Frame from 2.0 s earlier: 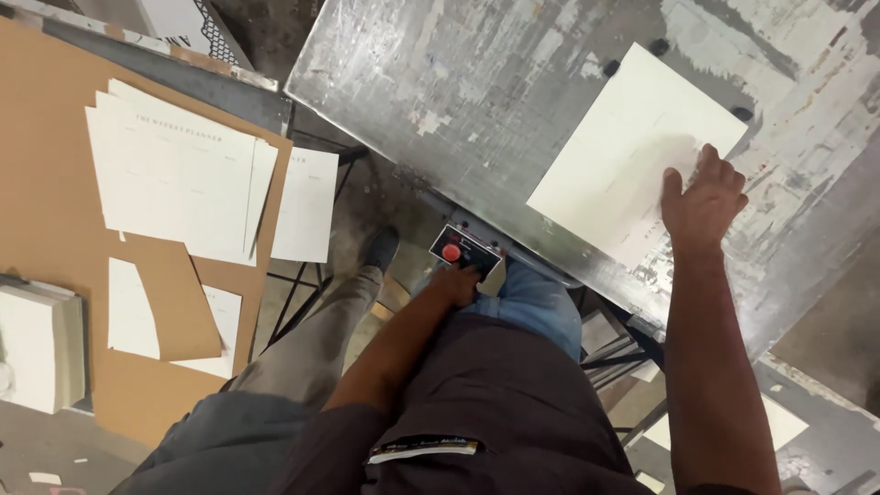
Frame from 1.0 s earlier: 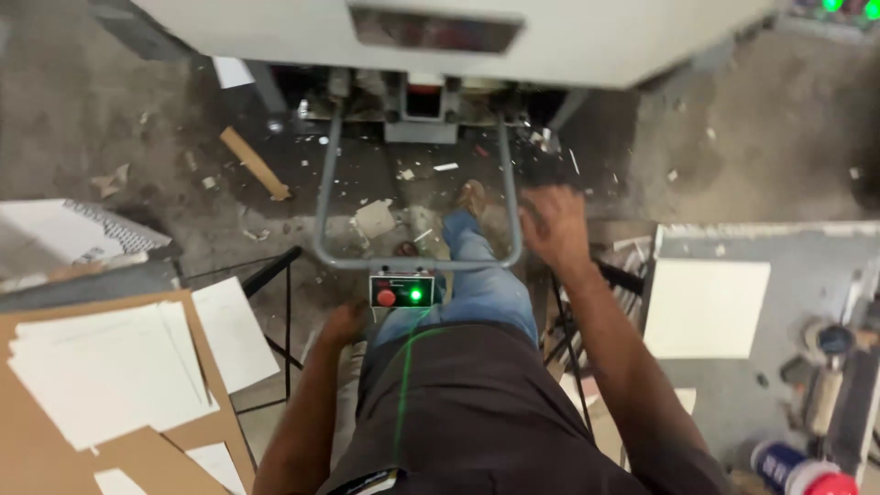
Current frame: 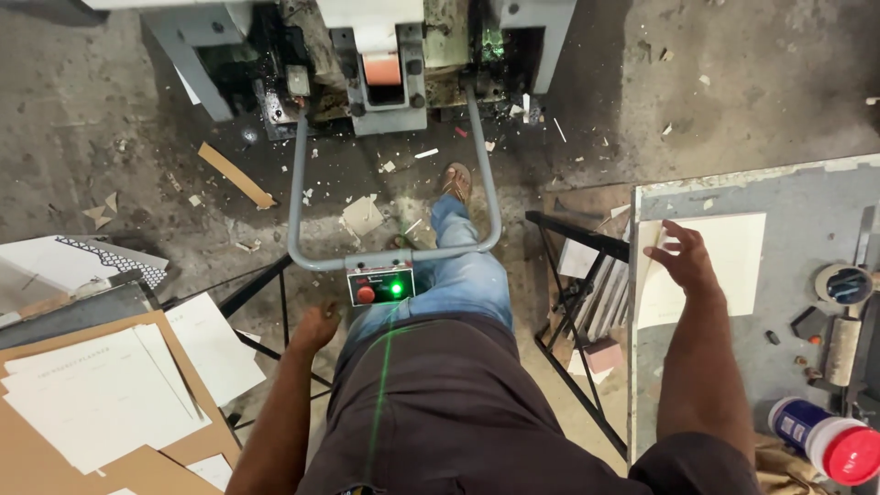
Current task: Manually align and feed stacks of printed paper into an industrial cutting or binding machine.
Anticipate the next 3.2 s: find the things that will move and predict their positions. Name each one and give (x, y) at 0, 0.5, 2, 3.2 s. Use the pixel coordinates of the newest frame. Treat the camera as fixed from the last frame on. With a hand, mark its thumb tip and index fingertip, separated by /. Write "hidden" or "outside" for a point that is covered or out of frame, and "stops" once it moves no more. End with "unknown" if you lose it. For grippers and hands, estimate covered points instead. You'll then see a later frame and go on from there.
thin stack of white printed planner sheets: (398, 118) (398, 118) (419, 141) (400, 130)
thin stack of white printed planner sheets: (703, 269) (710, 276) (727, 261) (734, 260)
left hand: (340, 311)/(337, 298) (356, 297)/(359, 293) (435, 130)/(409, 78) (377, 220)/(384, 202)
right hand: (645, 250)/(664, 222) (649, 255)/(669, 225) (701, 289)/(706, 301) (687, 266)/(693, 277)

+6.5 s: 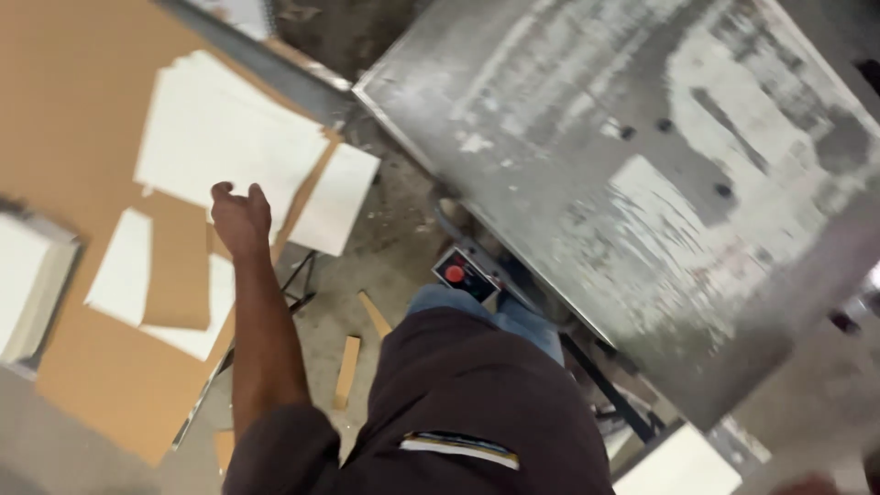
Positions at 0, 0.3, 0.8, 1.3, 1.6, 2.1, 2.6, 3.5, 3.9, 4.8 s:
thin stack of white printed planner sheets: hidden (723, 270) (636, 236) (639, 220) stops
left hand: (265, 186)/(233, 188) (514, 248)/(516, 245) (563, 236)/(565, 239) (575, 216)/(572, 217) (556, 245)/(569, 198) (551, 245)/(565, 199) (551, 243)/(566, 201) (555, 245)/(569, 203) (560, 244)/(569, 206) (552, 239)/(566, 200)
right hand: (816, 452)/(822, 449) (660, 329)/(664, 305) (614, 294)/(638, 285) (660, 276)/(666, 268) (670, 264)/(676, 256) (675, 261)/(688, 250) (684, 249)/(696, 243) (683, 253)/(707, 250) (619, 325)/(643, 316) (613, 308)/(641, 290)

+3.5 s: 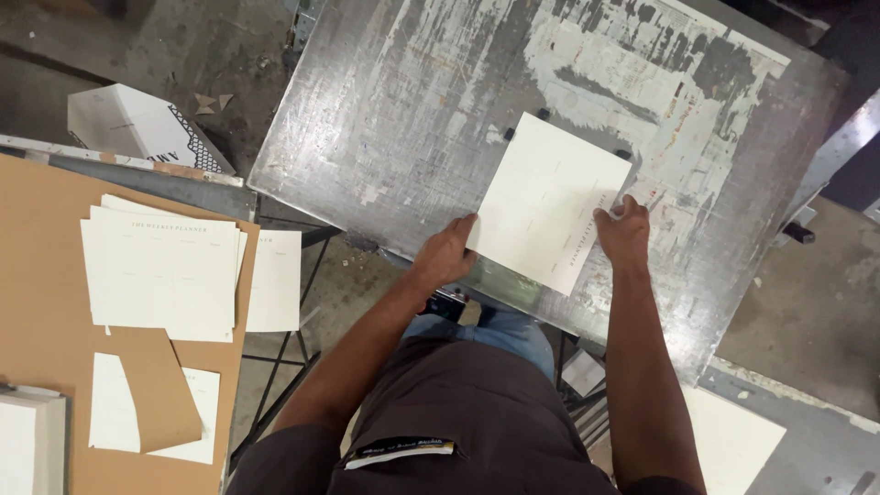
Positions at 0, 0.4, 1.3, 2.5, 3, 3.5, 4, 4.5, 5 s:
thin stack of white printed planner sheets: (549, 202) (549, 203) (547, 199) (534, 205) (591, 113) stops
left hand: (473, 254)/(471, 212) (478, 251)/(473, 213) (471, 249)/(469, 209) (442, 347)/(442, 330) (445, 332)/(441, 309) (397, 329)/(394, 316) (374, 310)/(370, 306) (375, 313)/(376, 303) (384, 316)/(384, 307)
right hand: (599, 213)/(621, 200) (567, 303)/(590, 283) (556, 288)/(576, 261) (559, 265)/(575, 231) (545, 256)/(574, 227) (610, 184)/(654, 152) (528, 361)/(538, 341) (554, 395)/(562, 380) (570, 388)/(580, 379)

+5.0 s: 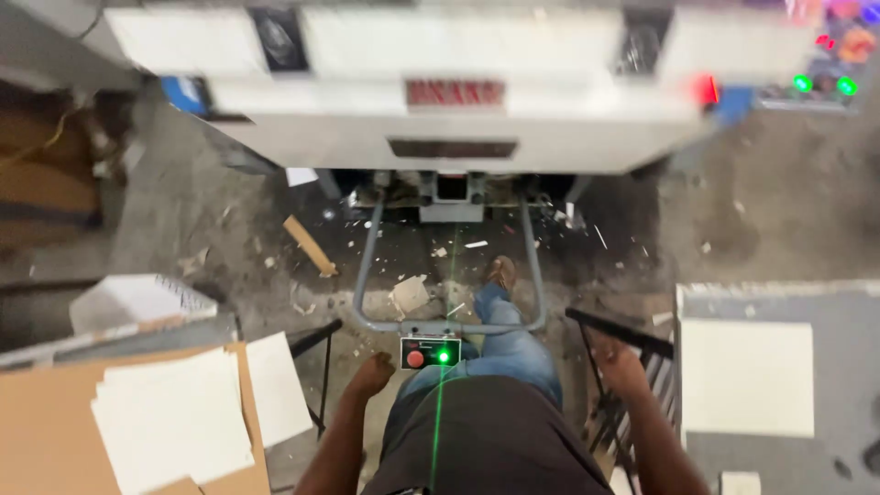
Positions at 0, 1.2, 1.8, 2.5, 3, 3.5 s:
thin stack of white printed planner sheets: (454, 95) (454, 95) (454, 95) (465, 93) (465, 91) (471, 85)
left hand: (396, 359)/(394, 352) (408, 364)/(411, 364) (387, 168)/(381, 151) (404, 102)/(387, 130) (419, 106)/(406, 128) (425, 136)/(421, 135)
right hand: (594, 348)/(602, 337) (467, 92)/(462, 79) (553, 109)/(555, 98) (542, 93)/(556, 117) (526, 106)/(540, 124) (526, 107)/(536, 117)

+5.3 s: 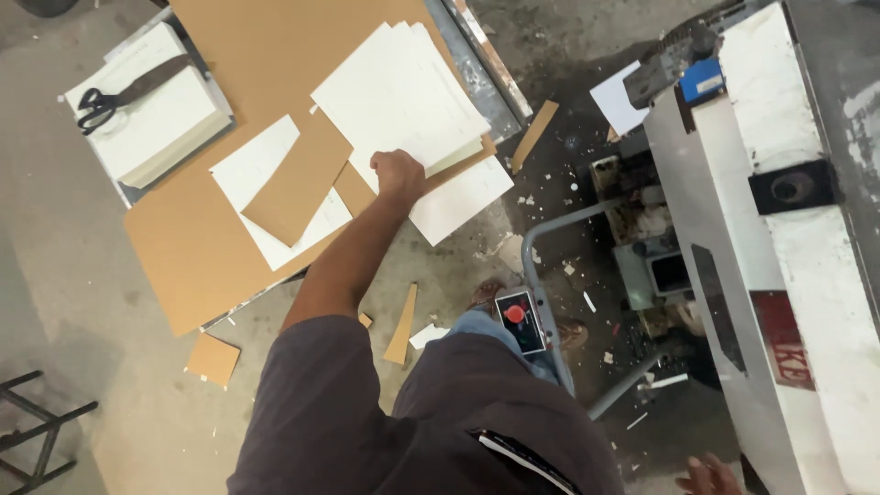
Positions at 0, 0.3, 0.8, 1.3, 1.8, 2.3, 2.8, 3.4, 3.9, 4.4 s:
thin stack of white printed planner sheets: (399, 110) (405, 102) (457, 79) stops
thin stack of white printed planner sheets: outside outside outside outside outside outside outside outside outside (726, 400)
left hand: (411, 177)/(403, 172) (423, 171)/(405, 166) (529, 328)/(532, 318) (527, 339)/(523, 330) (524, 326)/(527, 315) (504, 276)/(506, 264) (528, 281)/(532, 271) (527, 284)/(530, 276) (575, 333)/(564, 325) (654, 380)/(641, 386)
right hand: (686, 473)/(698, 451) (664, 470)/(678, 472) (611, 482)/(623, 472) outside outside outside outside outside outside (649, 426)/(670, 424)

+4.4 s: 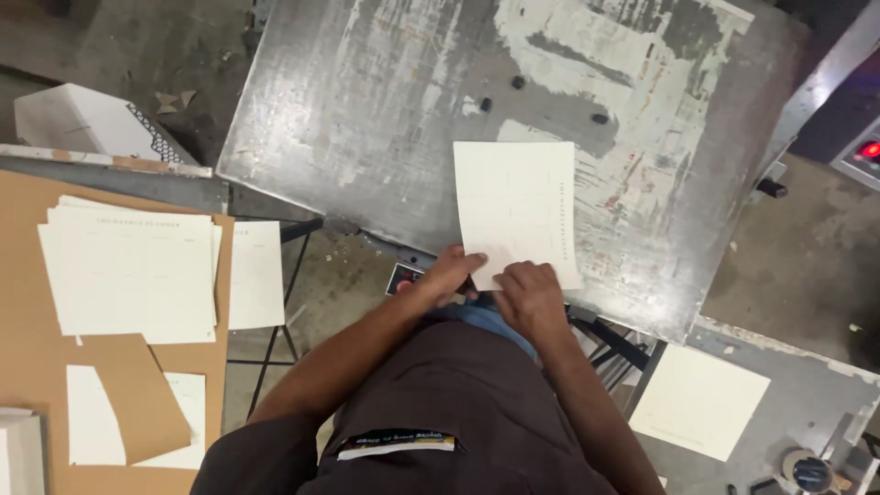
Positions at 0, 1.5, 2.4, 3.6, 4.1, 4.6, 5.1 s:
thin stack of white printed planner sheets: (517, 216) (558, 204) (553, 221) (540, 171) (532, 165) stops
left hand: (486, 254)/(494, 261) (475, 187)/(478, 163) (469, 200)/(471, 190) (473, 210)/(478, 208) (466, 205)/(460, 184) (459, 222)/(451, 187) (453, 222)/(454, 193)
right hand: (497, 295)/(499, 282) (595, 235)/(613, 217) (628, 247)/(643, 219) (574, 228)/(566, 221) (575, 208)/(579, 196) (574, 185)/(580, 172) (575, 180)/(585, 168)

